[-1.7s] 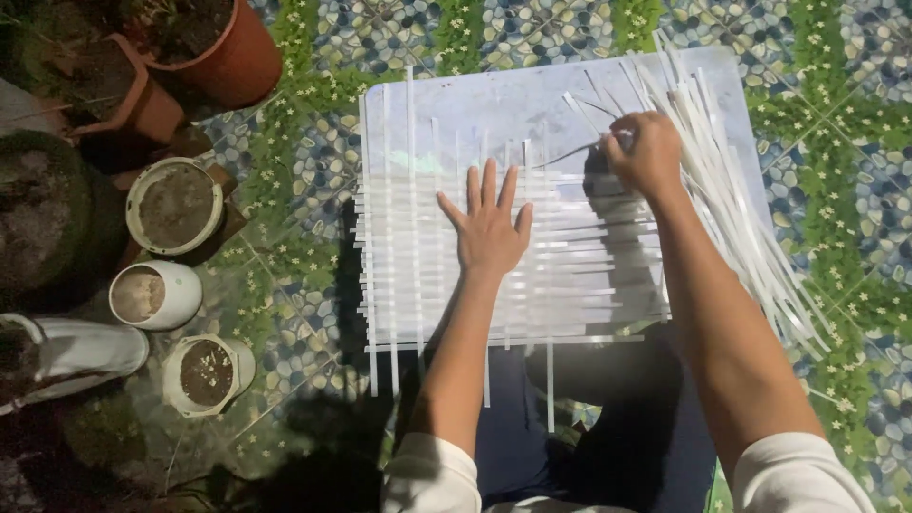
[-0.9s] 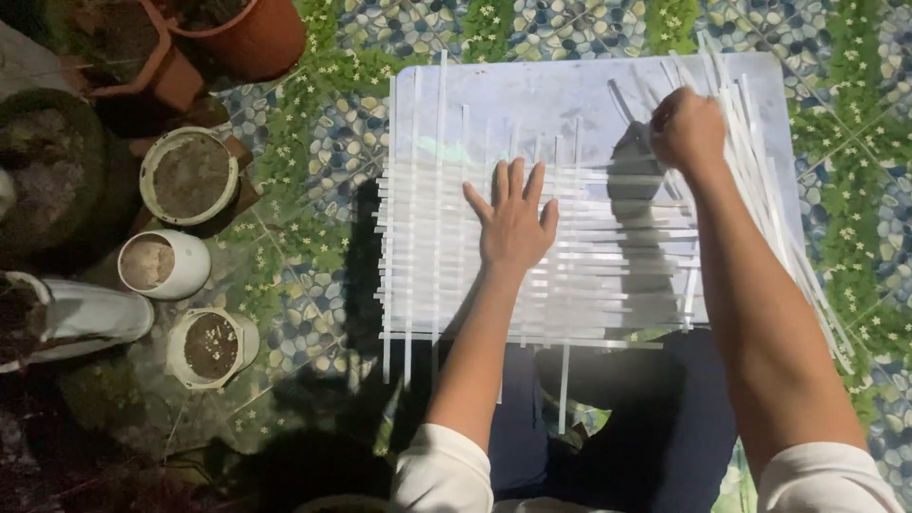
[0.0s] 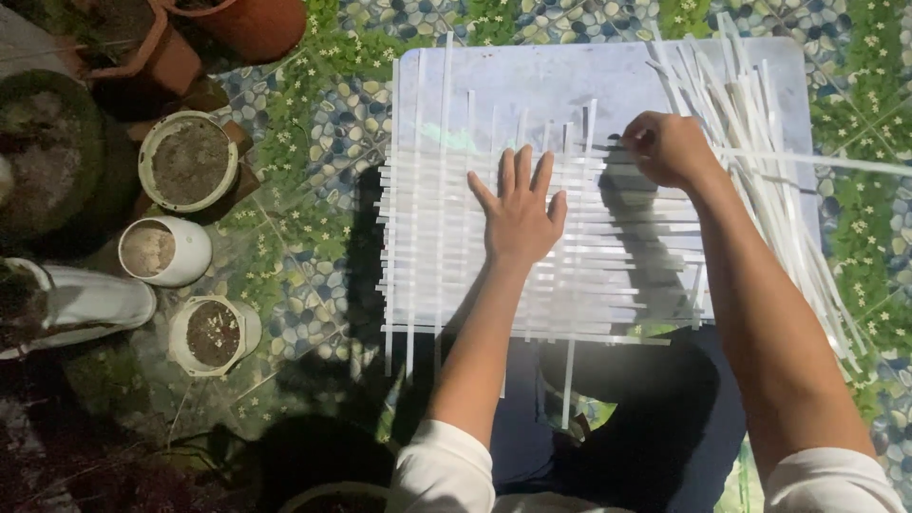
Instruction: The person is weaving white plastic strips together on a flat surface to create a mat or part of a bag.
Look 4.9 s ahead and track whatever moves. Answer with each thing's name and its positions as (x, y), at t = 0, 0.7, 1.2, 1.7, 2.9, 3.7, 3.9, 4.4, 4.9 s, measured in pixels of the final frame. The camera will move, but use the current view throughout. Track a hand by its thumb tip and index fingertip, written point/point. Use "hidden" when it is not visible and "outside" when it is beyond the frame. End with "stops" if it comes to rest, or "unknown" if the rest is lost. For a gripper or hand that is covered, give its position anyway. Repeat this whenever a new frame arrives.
white plastic strip: (781, 157) (763, 169) (755, 164) (754, 154) (733, 165) (716, 158) (713, 148) (710, 150) (705, 157)
right hand: (641, 154)/(627, 137) (630, 144)/(618, 140) (625, 139)/(614, 140) (618, 145)/(608, 137) (612, 148)/(603, 136) (568, 137)/(575, 135) (575, 138)/(584, 142) stops

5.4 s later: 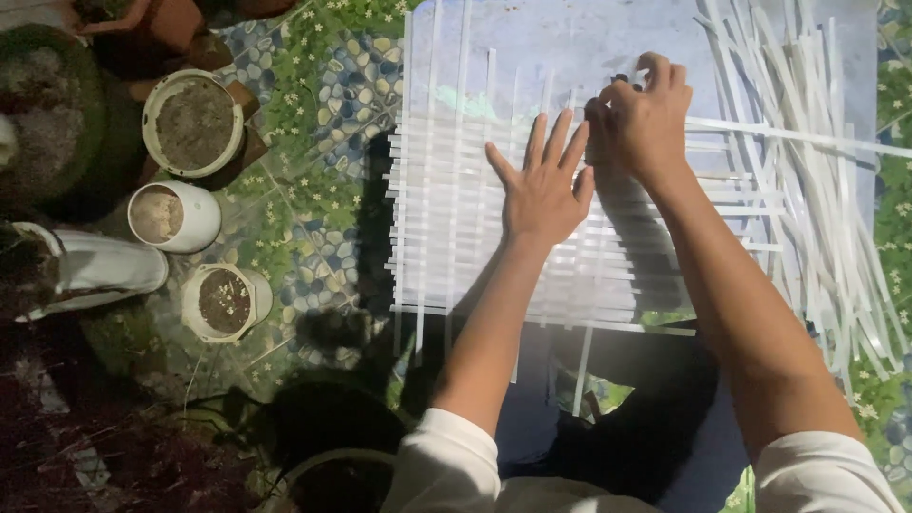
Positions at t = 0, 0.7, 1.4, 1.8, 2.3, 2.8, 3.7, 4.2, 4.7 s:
white plastic strip: (761, 130) (752, 136) (741, 123) (736, 123) (726, 123) (719, 121) (693, 118) (681, 115) (672, 116)
left hand: (589, 167)/(585, 122) (583, 170)/(578, 127) (579, 169)/(553, 114) (561, 166)/(537, 130) (561, 185)/(537, 133) (559, 188)/(519, 127) (541, 189)/(526, 179) (528, 195)/(528, 194) (527, 213)/(526, 210)
right hand: (602, 99)/(606, 101) (605, 102)/(606, 99) (587, 108)/(578, 110) (577, 109)/(582, 96) (550, 108)/(554, 111) (550, 105)/(550, 110) (538, 109)/(533, 107) (512, 105)/(506, 110) (496, 106)/(503, 110)

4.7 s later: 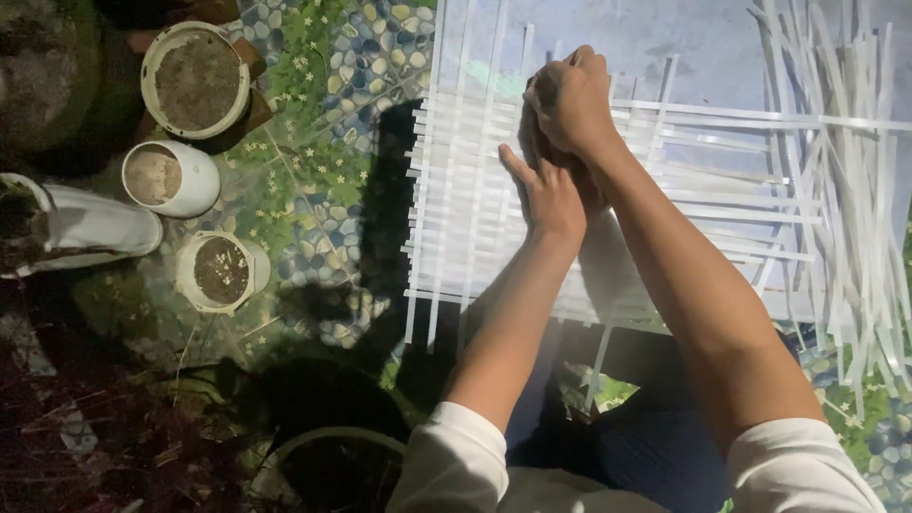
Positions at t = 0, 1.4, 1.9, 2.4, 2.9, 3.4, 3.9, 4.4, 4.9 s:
white plastic strip: (724, 114) (683, 106) (671, 104) (678, 113) (684, 112) (672, 112) (669, 112) (661, 108) (645, 103)
left hand: (556, 204)/(555, 201) (565, 187)/(561, 152) (575, 188)/(556, 146) (582, 170)/(541, 148) (495, 165)/(466, 135) (499, 153)/(443, 117) (494, 157)/(456, 112) (492, 160)/(454, 113) (492, 173)/(455, 114)
right hand: (535, 88)/(541, 93) (522, 83)/(507, 87) (500, 82)/(484, 78) (514, 91)/(501, 90) (511, 102)/(503, 98) (519, 92)/(514, 94) (523, 92)/(516, 90) (514, 79)/(515, 75) (492, 91)/(474, 88)

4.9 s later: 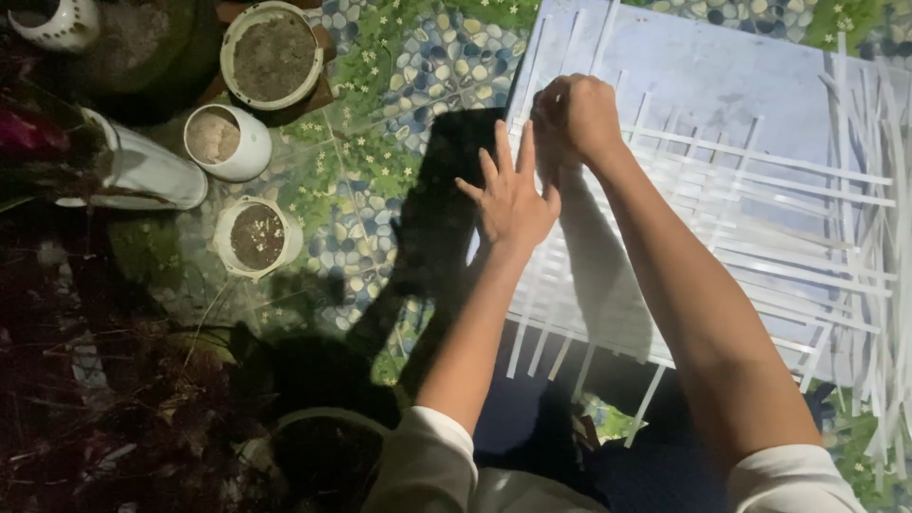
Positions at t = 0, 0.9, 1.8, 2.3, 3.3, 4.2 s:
white plastic strip: (707, 144) (693, 141) (719, 150) (715, 157) stops
left hand: (550, 184)/(527, 123) (553, 180)/(526, 129) (565, 167)/(537, 123) stops
right hand: (560, 109)/(545, 104) (551, 109)/(545, 98) (616, 140)/(611, 124) (618, 147)/(623, 147) (613, 159)/(624, 137) (617, 157)/(622, 143)

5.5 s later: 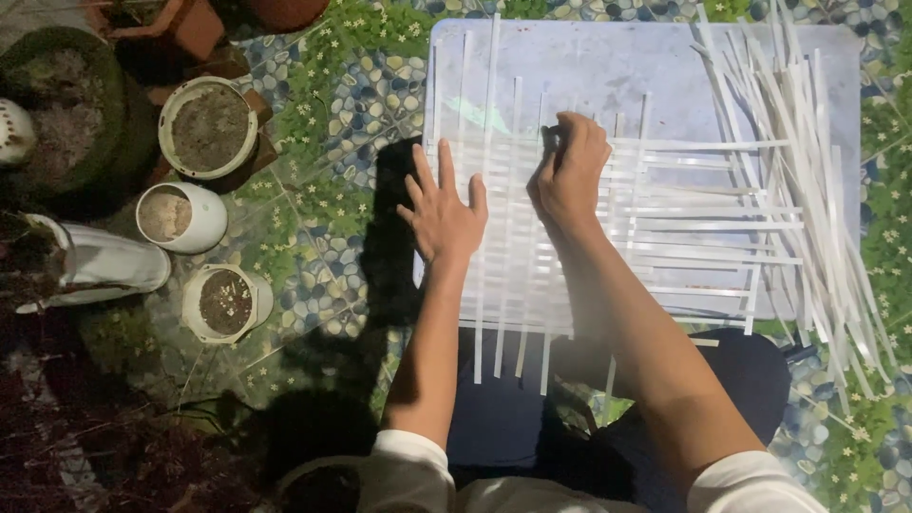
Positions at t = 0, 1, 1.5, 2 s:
right hand: (556, 148)/(556, 116) (623, 136)/(630, 118) (649, 139)/(644, 123) (650, 140)/(642, 124)

